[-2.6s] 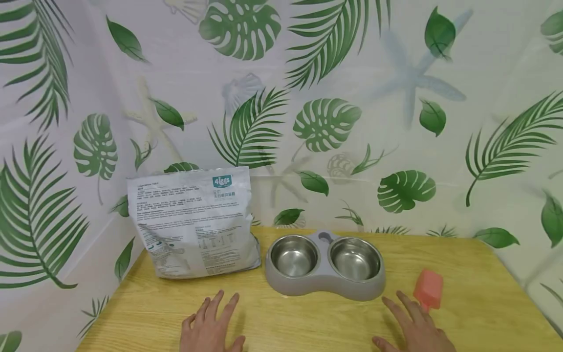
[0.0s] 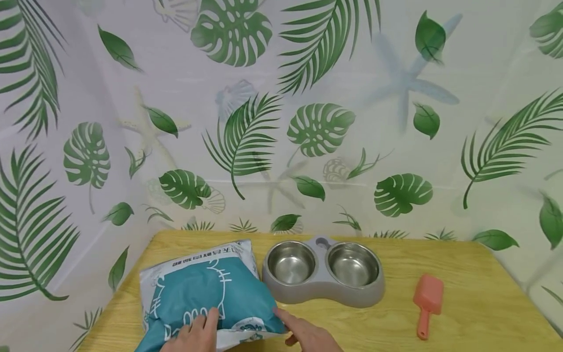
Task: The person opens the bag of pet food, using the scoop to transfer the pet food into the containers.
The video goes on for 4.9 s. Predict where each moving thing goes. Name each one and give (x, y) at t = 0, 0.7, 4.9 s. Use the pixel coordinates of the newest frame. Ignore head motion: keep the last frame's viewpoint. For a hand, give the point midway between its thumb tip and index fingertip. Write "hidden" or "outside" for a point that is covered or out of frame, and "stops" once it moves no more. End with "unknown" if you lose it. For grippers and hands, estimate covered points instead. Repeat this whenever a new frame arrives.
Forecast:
left hand: (232, 319) (237, 307) unknown
right hand: (284, 318) (269, 289) (263, 320)

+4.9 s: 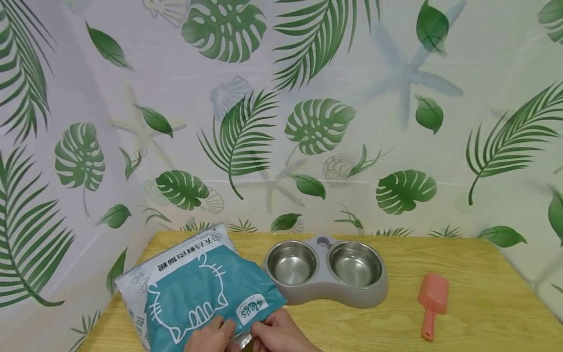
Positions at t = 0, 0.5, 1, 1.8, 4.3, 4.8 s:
pink plastic scoop: (433, 296) (433, 296) (433, 296) (433, 296) hidden (420, 285)
right hand: (263, 322) (265, 325) (273, 329) (274, 321) unknown

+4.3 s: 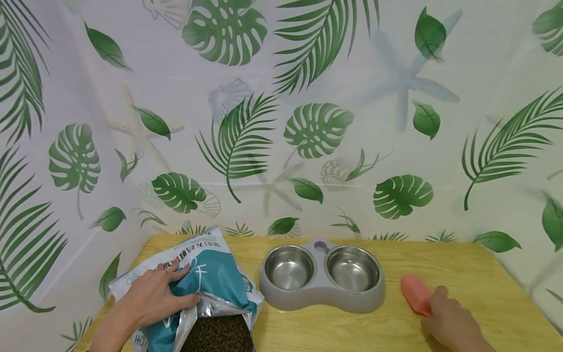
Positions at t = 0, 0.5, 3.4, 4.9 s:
pink plastic scoop: hidden (417, 290) hidden (303, 259)

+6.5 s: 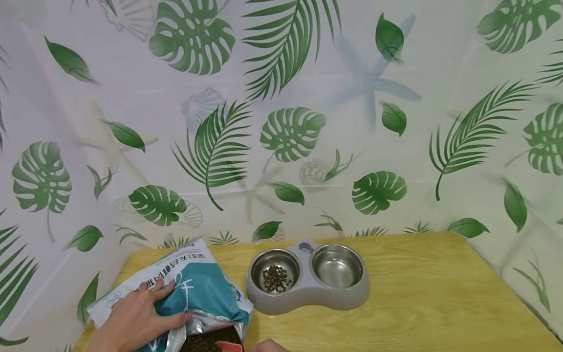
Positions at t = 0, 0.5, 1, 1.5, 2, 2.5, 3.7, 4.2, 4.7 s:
pink plastic scoop: hidden hidden (227, 338) (261, 284) (288, 261) (285, 262) (235, 351) (229, 349) (233, 332)

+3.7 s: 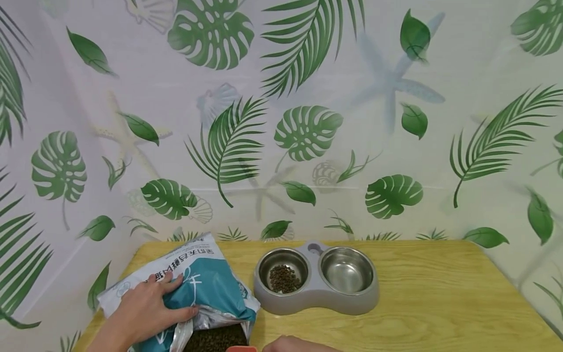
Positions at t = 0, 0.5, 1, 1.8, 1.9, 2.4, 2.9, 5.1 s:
pink plastic scoop: (241, 349) (236, 347) (240, 331) (248, 304) (258, 287) (293, 261) (298, 259) hidden
right hand: outside (245, 339) unknown

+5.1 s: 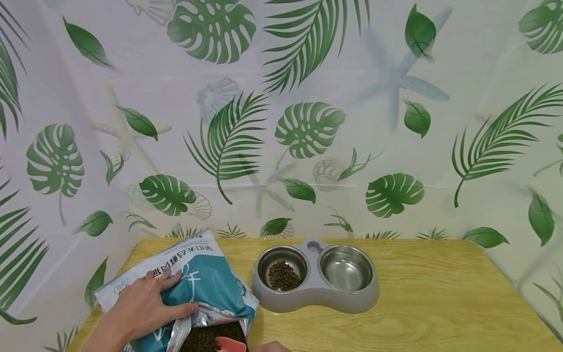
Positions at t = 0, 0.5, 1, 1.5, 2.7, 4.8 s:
pink plastic scoop: hidden hidden (228, 335) (253, 299) (289, 269) hidden

